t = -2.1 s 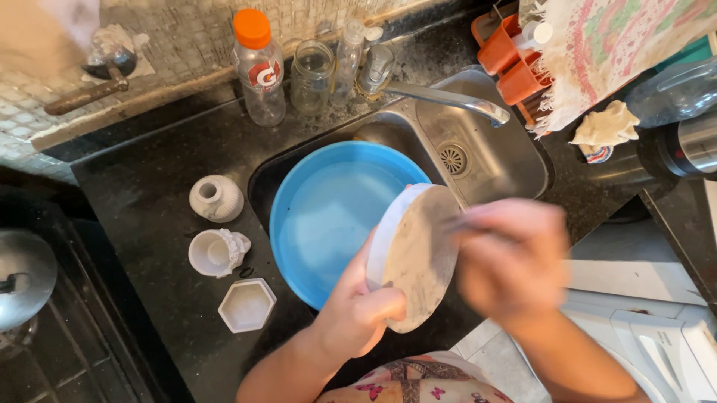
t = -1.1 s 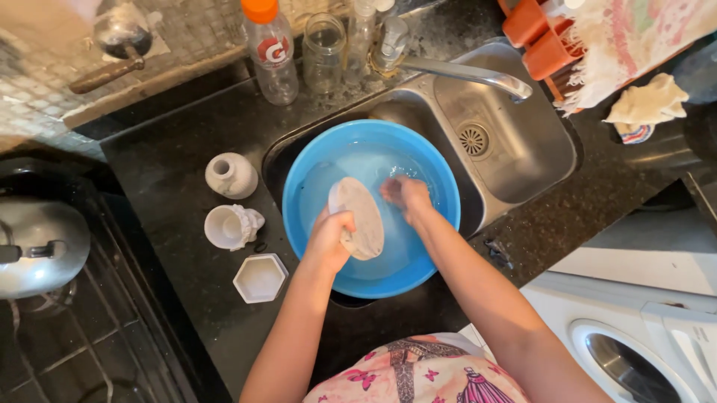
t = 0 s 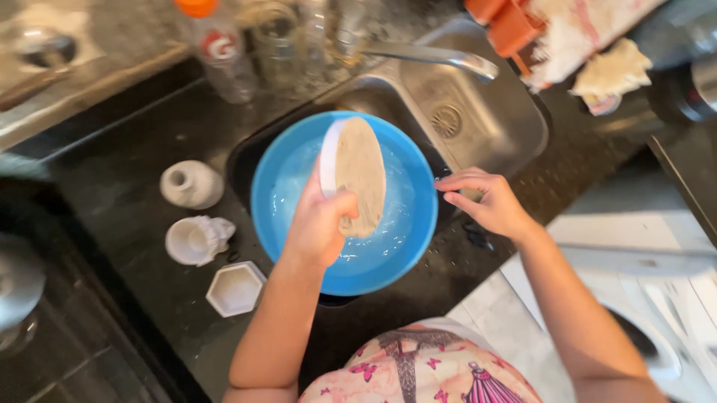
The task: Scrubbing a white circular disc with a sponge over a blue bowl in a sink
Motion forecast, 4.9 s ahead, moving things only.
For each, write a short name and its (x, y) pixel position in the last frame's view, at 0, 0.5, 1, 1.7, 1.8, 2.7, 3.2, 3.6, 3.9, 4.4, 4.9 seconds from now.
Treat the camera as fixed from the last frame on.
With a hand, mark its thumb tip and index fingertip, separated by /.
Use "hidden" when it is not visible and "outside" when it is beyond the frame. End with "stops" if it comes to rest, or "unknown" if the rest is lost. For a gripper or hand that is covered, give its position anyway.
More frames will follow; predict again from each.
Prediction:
white marbled circular disc: (354, 176) (375, 173) (367, 192) (362, 214) (360, 213) (404, 173) (393, 217) (428, 291) (415, 244) (414, 259) (355, 194)
small dark sanding sponge: (477, 236) (484, 221) (478, 149) (377, 181) (366, 186) (454, 155) (450, 178) (573, 236) (459, 132) (511, 177) (535, 176)
left hand: (353, 210)/(343, 139) (366, 216)/(365, 140) (352, 244)/(359, 147) (367, 269)/(358, 150) (366, 269)/(357, 148) (410, 214)/(382, 128) (387, 263)/(399, 242) (386, 299)/(403, 289) (380, 258)/(386, 247) (391, 327)/(414, 280) (360, 221)/(325, 182)
right hand: (443, 197)/(438, 190) (468, 223)/(479, 217) (489, 115)/(482, 131) (386, 193)/(379, 182) (381, 201)/(373, 192) (466, 147)/(457, 137) (459, 171)/(448, 158) (554, 231)/(570, 204) (464, 134)/(449, 114) (506, 187)/(507, 164) (539, 177)/(539, 161)

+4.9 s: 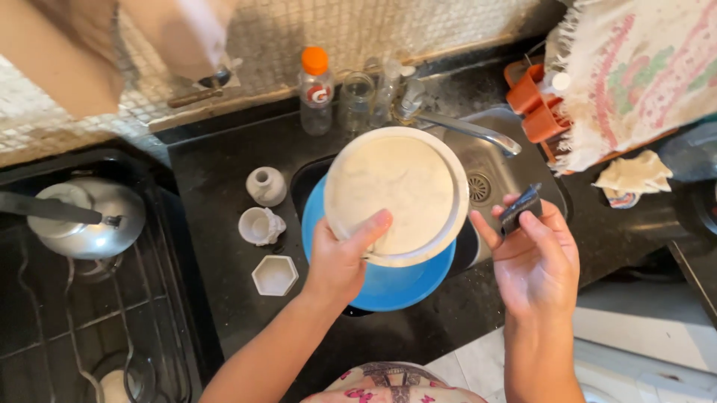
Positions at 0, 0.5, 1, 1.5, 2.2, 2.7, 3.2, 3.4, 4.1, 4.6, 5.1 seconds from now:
white marbled circular disc: (397, 196) (430, 178) (402, 223) (392, 227) (394, 226) (395, 227) (393, 228) (394, 228) (405, 226) (396, 243) (401, 241)
small dark sanding sponge: (520, 209) (504, 217) (485, 225) (464, 255) (461, 251) (461, 252) (456, 251) (452, 258) (481, 210) (489, 216) (468, 207)
left hand: (397, 212)/(378, 185) (412, 198)/(381, 162) (379, 224)/(393, 191) (360, 242)/(394, 187) (359, 237)/(390, 183) (363, 243)/(392, 185) (362, 248)/(389, 187) (365, 247)/(392, 187) (431, 282)/(420, 224) (415, 301)/(418, 297) (424, 293)/(423, 291)
right hand: (527, 216)/(529, 205) (471, 162)/(461, 153) (485, 230)/(498, 231) (473, 261)/(463, 268) (486, 268)/(460, 258) (488, 276)/(461, 257) (485, 282)/(459, 257) (479, 290)/(456, 264) (482, 217)/(479, 205) (475, 222)/(477, 210) (461, 219)/(460, 208)

